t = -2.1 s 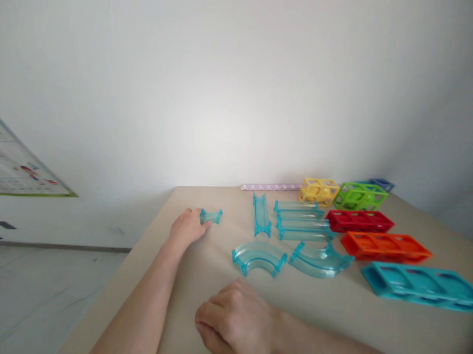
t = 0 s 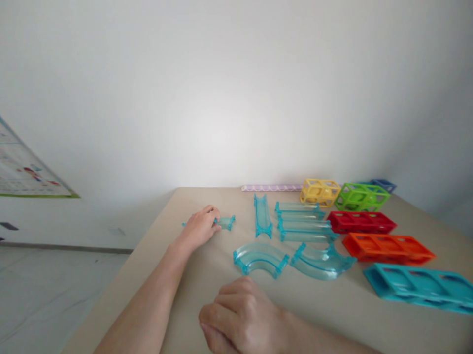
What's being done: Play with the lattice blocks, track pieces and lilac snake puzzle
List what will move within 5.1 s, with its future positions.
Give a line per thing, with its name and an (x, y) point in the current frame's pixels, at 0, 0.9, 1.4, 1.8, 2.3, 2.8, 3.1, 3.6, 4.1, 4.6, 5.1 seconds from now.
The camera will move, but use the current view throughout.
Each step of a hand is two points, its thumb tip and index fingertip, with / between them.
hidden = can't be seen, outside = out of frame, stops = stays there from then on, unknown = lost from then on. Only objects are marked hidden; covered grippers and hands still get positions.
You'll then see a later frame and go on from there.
clear blue curved track piece: (220, 222) (208, 229) (223, 232) (228, 238) (220, 253) (200, 278) (198, 283) (205, 279) (207, 227) (220, 246) (313, 328)
left hand: (218, 228)/(219, 224) (215, 215)/(217, 213) (219, 217)/(218, 214) (217, 221)/(229, 221) (219, 215)/(236, 226) (236, 225)/(243, 245) (243, 245)/(246, 255) (242, 233)/(244, 253) (196, 192)/(206, 199) (210, 203)/(217, 206) (260, 273)/(257, 275)
right hand: (208, 326)/(216, 333) (214, 311)/(211, 315) (220, 281)/(233, 236) (225, 272)/(221, 255) (225, 275)/(236, 271) (235, 295)/(224, 307) (219, 313)/(216, 329) (210, 322)/(220, 342) (230, 282)/(231, 257) (231, 272)/(237, 252) (316, 313)/(324, 311)

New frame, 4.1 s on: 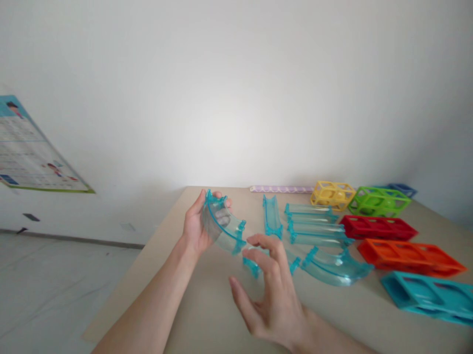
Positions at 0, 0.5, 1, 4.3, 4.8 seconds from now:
clear blue curved track piece: (221, 225) (237, 244) (328, 321) outside outside
left hand: (208, 191)/(218, 198) (223, 201)/(229, 205) (273, 274)/(270, 276) outside/(265, 346) outside
right hand: (242, 281)/(245, 256) (243, 271)/(250, 251) (333, 318)/(341, 317) unknown

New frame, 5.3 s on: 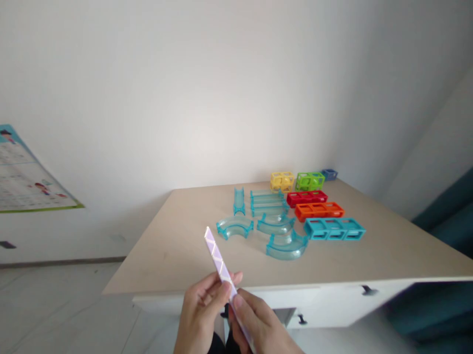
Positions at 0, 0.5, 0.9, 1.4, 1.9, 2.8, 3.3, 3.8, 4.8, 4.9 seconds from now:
lilac snake puzzle: (228, 283) (232, 306) (221, 325) (248, 267) (275, 260) (264, 249) (248, 249) (233, 265) (260, 252) (258, 252)
left hand: (229, 282)/(236, 274) (228, 295)/(234, 275) (209, 318)/(224, 306) (205, 288)/(215, 285) (214, 290)/(220, 278) (222, 301)/(234, 313) unknown
right hand: (235, 292)/(229, 319) (238, 284)/(226, 333) (220, 305)/(219, 353) (248, 297)/(244, 272) (233, 274)/(240, 272) (235, 286)/(234, 284) (227, 304)/(232, 300) (227, 288)/(224, 283) (247, 283)/(237, 282) (248, 285)/(237, 283)

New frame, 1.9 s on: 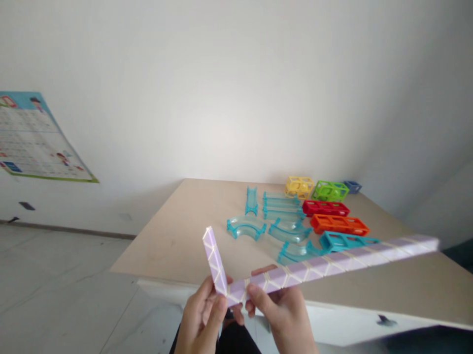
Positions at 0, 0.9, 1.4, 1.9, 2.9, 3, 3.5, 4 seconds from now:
lilac snake puzzle: (296, 273) (281, 258) (264, 256) (246, 270) (277, 261) (275, 261) (257, 283) (276, 300)
left hand: (225, 293)/(229, 280) (231, 305)/(240, 319) unknown
right hand: (249, 282)/(253, 278) (250, 295)/(246, 290) (239, 312)/(241, 306) (241, 295)/(234, 286) (263, 294)/(250, 289) (265, 296)/(250, 290) (264, 275)/(258, 269) (249, 291)/(251, 279)

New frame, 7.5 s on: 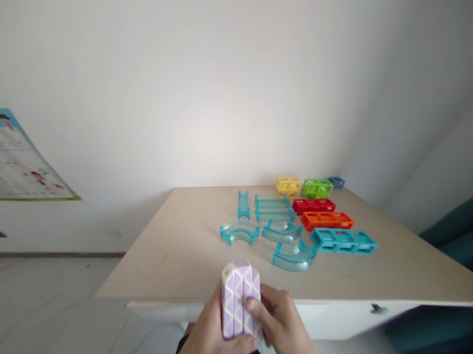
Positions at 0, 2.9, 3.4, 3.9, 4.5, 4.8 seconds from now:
lilac snake puzzle: (241, 300) (252, 262) stops
clear blue curved track piece: (239, 231) (239, 231) (244, 229) (216, 209) (217, 200) (219, 196)
clear blue straight track piece: (243, 205) (243, 205) (243, 205) (243, 205) (233, 203) (227, 202)
left hand: (256, 332)/(244, 278) (223, 204)/(222, 211) (238, 235)/(247, 227) (219, 206)/(213, 202) (222, 202)/(216, 198) (219, 198)/(216, 193)
right hand: (247, 300)/(251, 319) (216, 264)/(217, 268) unknown

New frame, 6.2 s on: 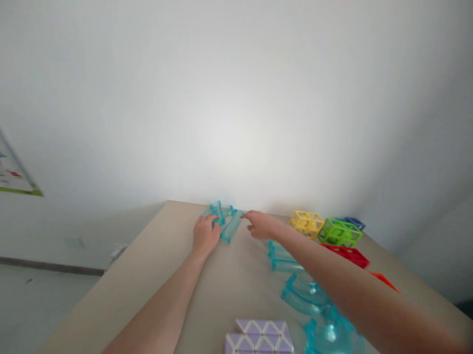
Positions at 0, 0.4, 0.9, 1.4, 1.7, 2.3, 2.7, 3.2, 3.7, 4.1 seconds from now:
clear blue straight track piece: (289, 240) (286, 239) (257, 218) (236, 221) (239, 220) (245, 219) stops
clear blue straight track piece: (286, 260) (286, 260) (286, 260) (286, 260) (286, 260) (290, 265) (277, 257) (216, 207) (217, 213) (219, 216)
left hand: (214, 223)/(219, 219) (215, 222)/(219, 218) (219, 221)/(219, 216) (230, 224)/(229, 221) (230, 227)/(226, 219) (228, 228)/(226, 214) (226, 225)/(225, 213) (215, 215)/(214, 204) (213, 216)/(208, 211) (214, 218)/(208, 211)
right hand: (253, 232)/(242, 219) (286, 235)/(269, 229) (251, 211)/(252, 209) (232, 210)/(234, 211) unknown

